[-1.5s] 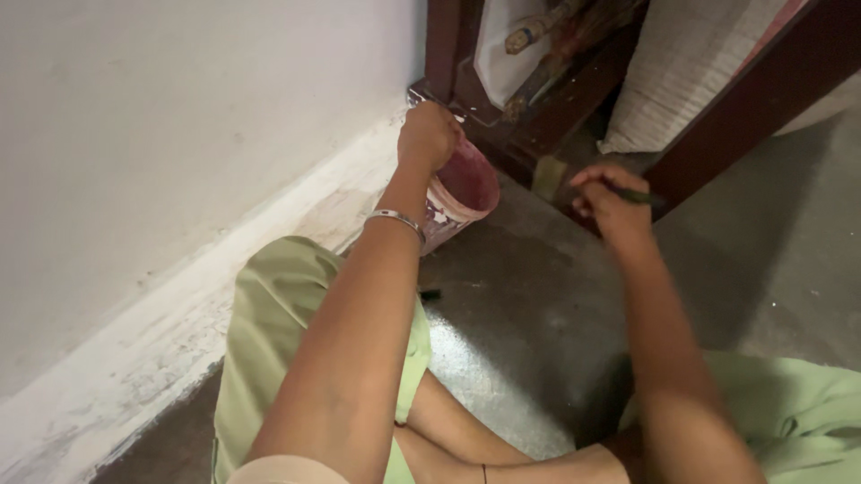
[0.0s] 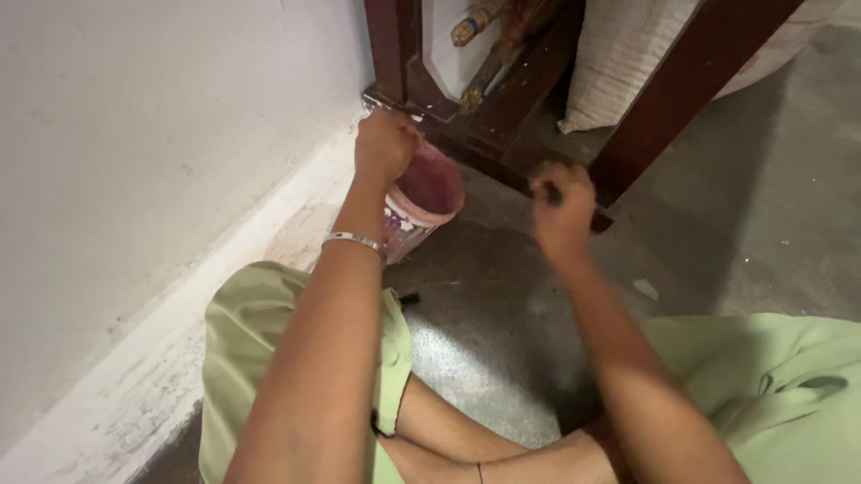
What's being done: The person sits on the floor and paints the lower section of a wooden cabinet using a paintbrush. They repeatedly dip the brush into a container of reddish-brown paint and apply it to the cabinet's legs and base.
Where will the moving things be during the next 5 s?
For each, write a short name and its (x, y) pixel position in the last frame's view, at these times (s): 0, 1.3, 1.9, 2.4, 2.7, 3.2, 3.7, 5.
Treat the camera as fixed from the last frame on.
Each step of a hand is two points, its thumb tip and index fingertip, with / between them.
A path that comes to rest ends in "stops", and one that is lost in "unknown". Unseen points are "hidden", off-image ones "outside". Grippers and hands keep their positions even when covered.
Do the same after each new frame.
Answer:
paintbrush with dark handle: (549, 186) (556, 181) (556, 192) (548, 166) (556, 172) (554, 183) (548, 170) (571, 154)
right hand: (542, 184)/(542, 181) (551, 185)/(551, 180) (554, 185)/(552, 183) (547, 172)/(545, 169) (556, 184)/(552, 174) (552, 186)/(548, 184) (550, 165)/(551, 162) (568, 167)/(568, 161)

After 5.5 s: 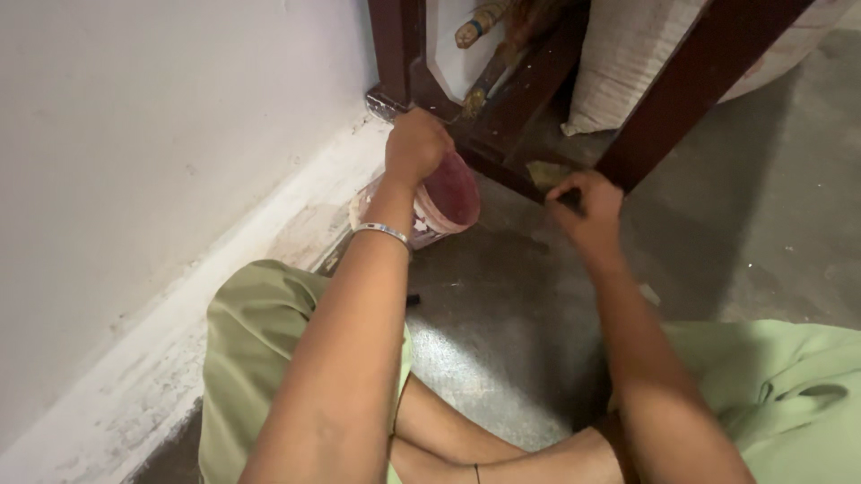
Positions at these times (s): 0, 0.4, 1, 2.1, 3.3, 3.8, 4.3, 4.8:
pink paint bucket: (433, 204) (435, 209) (437, 206) (457, 212) (457, 213) (442, 207) (453, 210) (456, 209)
paintbrush with dark handle: (561, 190) (574, 185) (550, 201) (633, 218) (852, 79) (703, 141) (667, 163) (818, 88)
left hand: (447, 138)/(445, 142) (449, 143)/(447, 146) (449, 142)/(446, 144) (471, 146)/(474, 148) (467, 152)/(474, 150) (446, 146)/(455, 143) (463, 152)/(467, 150) (464, 151)/(470, 150)
right hand: (553, 199)/(558, 189) (568, 182)/(584, 171) (542, 212)/(550, 192) (612, 214)/(619, 179) (836, 54)/(854, 10) (691, 136)/(683, 120) (661, 176)/(662, 143) (818, 55)/(817, 30)

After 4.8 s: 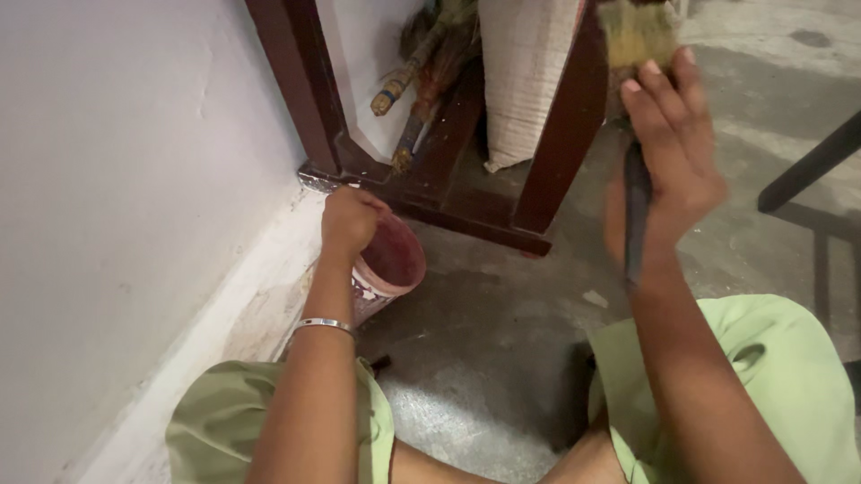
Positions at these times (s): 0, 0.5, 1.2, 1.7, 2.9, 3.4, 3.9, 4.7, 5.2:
paintbrush with dark handle: (636, 128) (542, 247) (519, 244) (576, 161) (554, 167) (547, 147) (561, 159) (533, 213) (503, 266)
right hand: (629, 101)/(620, 84) (541, 246)/(544, 246) (519, 236)/(506, 220) (555, 142)/(566, 131) (537, 176)/(543, 133) (534, 221)/(552, 100) (555, 162)/(545, 123) (544, 195)/(526, 212) (508, 253)/(496, 264)

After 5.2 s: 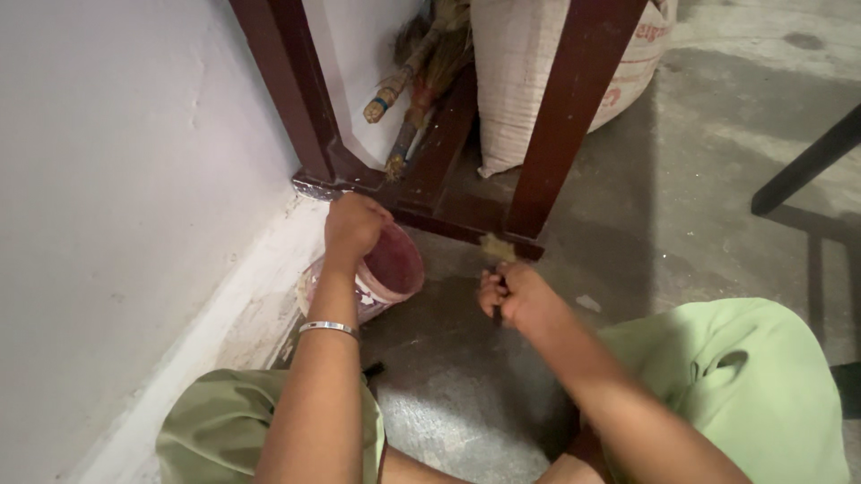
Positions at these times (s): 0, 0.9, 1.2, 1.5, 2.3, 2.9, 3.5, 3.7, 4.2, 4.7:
pink paint bucket: (381, 274) (378, 272) (380, 276) (379, 274) (376, 274) (375, 272) (363, 275) (364, 271) (371, 274) (376, 278)
paintbrush with dark handle: (499, 272) (556, 175) (511, 253) (531, 200) (573, 160) (582, 163) (541, 193) (570, 163) (521, 242) (503, 279)
left hand: (383, 217)/(387, 216) (372, 218)/(377, 215) (375, 218)/(380, 215) (375, 217)/(379, 215) (370, 215)/(376, 211) (365, 212)/(372, 209) (342, 219)/(356, 210) (345, 216)/(357, 210) (350, 218)/(367, 213) (365, 218)/(374, 214)
right hand: (504, 259)/(492, 269) (554, 178)/(532, 202) (517, 235)/(507, 258) (538, 189)/(517, 220) (559, 175)/(544, 194) (570, 171)/(552, 186) (547, 189)/(526, 219) (557, 167)/(550, 181) (533, 231)/(519, 236) (498, 256)/(492, 273)

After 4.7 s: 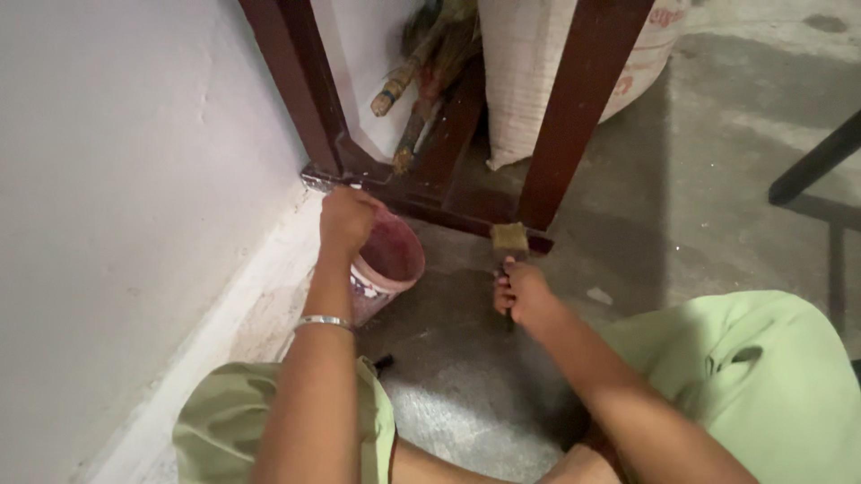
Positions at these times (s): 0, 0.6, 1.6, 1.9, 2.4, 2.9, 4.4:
paintbrush with dark handle: (510, 269) (494, 266) (545, 160) (495, 275) (532, 197) (563, 132) (506, 247)
left hand: (372, 208)/(381, 204) (382, 207)/(385, 205) (394, 208)/(395, 209) (391, 207)/(393, 209) (388, 207)/(389, 208) (391, 209)/(392, 209) (382, 206)/(386, 205)
right hand: (505, 246)/(499, 263) (498, 250)/(488, 263) (539, 170)/(521, 197) (499, 249)/(490, 263) (530, 191)/(517, 220) (553, 153)/(531, 174) (507, 233)/(497, 247)

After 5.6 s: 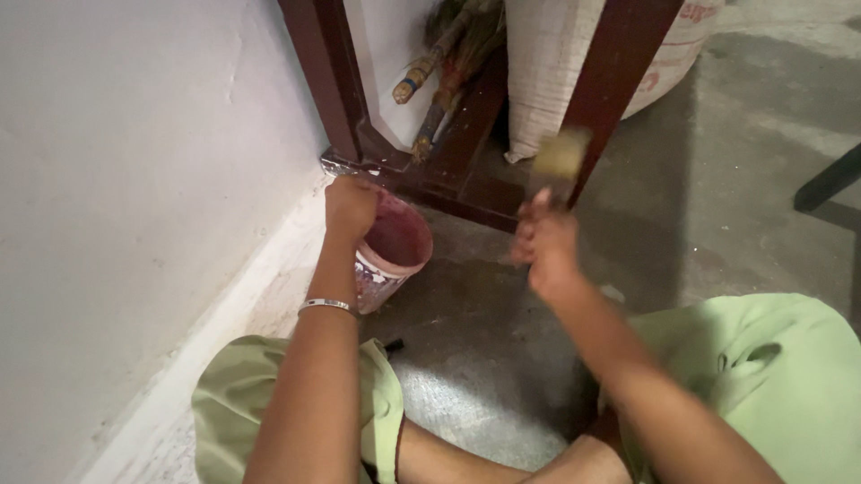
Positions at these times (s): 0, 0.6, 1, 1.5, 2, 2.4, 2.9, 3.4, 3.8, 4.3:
paintbrush with dark handle: (549, 192) (561, 179) (568, 173) (529, 232) (520, 261) (576, 146) (545, 206) (509, 265) (576, 153) (567, 200)
left hand: (376, 193)/(379, 191) (372, 194)/(380, 190) (374, 191)/(381, 188) (382, 193)/(386, 191) (373, 192)/(378, 188) (385, 192)/(392, 189) stops
right hand: (545, 193)/(529, 220) (564, 174)/(539, 204) (574, 167)/(551, 191) (529, 222)/(518, 227) (517, 248)/(510, 242) (562, 153)/(544, 174) (553, 191)/(531, 210) (512, 248)/(501, 259) (569, 165)/(549, 186) (591, 162)/(555, 186)

